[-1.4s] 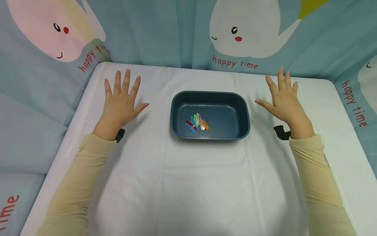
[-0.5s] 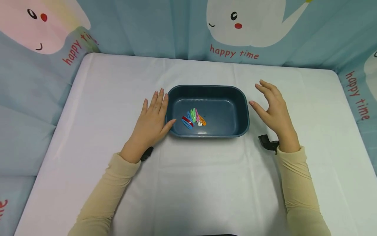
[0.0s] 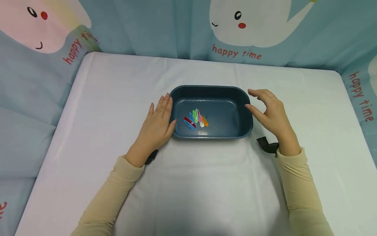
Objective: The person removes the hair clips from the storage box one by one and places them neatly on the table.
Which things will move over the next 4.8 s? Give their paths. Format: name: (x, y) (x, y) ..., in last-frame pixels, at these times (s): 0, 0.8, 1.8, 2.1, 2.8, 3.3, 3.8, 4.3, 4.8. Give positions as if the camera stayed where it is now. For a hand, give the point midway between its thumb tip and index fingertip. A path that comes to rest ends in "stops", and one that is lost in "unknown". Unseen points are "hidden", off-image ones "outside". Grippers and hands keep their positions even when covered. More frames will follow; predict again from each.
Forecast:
orange hair clip: (205, 122) (205, 122) (206, 122) (206, 122) (209, 116) (216, 107) (222, 103) (228, 99) (248, 93)
right hand: (245, 99) (214, 105) (202, 117) (201, 119) (205, 114) (214, 104) (220, 101) (228, 97) (248, 91)

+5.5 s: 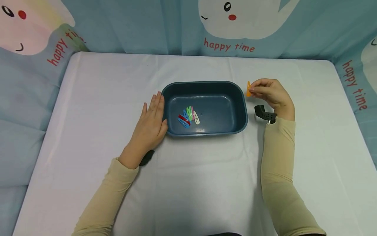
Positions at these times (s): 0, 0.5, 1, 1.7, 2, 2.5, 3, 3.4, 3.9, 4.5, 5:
right hand: (247, 88) (246, 92) (244, 94) (246, 93) (246, 93) (246, 92) (248, 91) (248, 86) (240, 86) (230, 91) (222, 94)

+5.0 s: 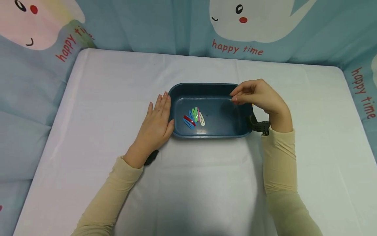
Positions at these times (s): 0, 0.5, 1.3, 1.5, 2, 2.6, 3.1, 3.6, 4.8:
white hair clip: (201, 119) (201, 119) (201, 119) (201, 119) (202, 120) (206, 118) (206, 117) (206, 116) (224, 102)
right hand: (230, 97) (214, 104) (200, 115) (200, 116) (199, 118) (201, 118) (203, 117) (203, 115) (223, 102)

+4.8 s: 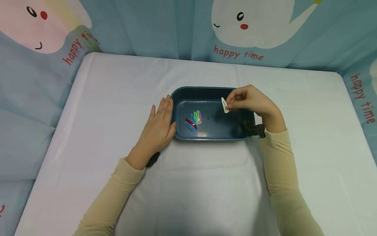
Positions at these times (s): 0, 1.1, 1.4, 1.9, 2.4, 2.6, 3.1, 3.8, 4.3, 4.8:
white hair clip: (225, 106) (256, 93) (256, 93) (258, 94) (260, 97) (259, 98) (258, 102) stops
right hand: (224, 106) (257, 93) (256, 93) (257, 94) (260, 96) (259, 98) (258, 101) stops

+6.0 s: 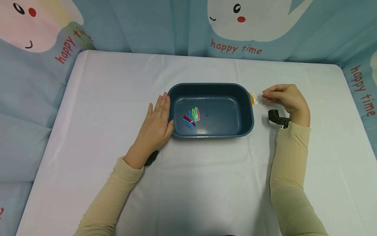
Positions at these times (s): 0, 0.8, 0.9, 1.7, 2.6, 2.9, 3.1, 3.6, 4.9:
right hand: (262, 93) (255, 89) (254, 90) (230, 95) (200, 108) (197, 110) (196, 113) (195, 114) (195, 116)

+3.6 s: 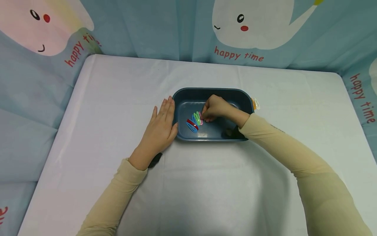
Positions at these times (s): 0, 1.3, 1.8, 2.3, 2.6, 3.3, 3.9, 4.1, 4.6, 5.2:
pink hair clip: (201, 119) (202, 119) (202, 118) (205, 117) (208, 115) (215, 109) (224, 108) (229, 106) (240, 102) (253, 99)
right hand: (199, 118) (198, 120) (198, 119) (202, 118) (205, 115) (214, 108) (224, 108) (228, 107) (240, 104) (253, 99)

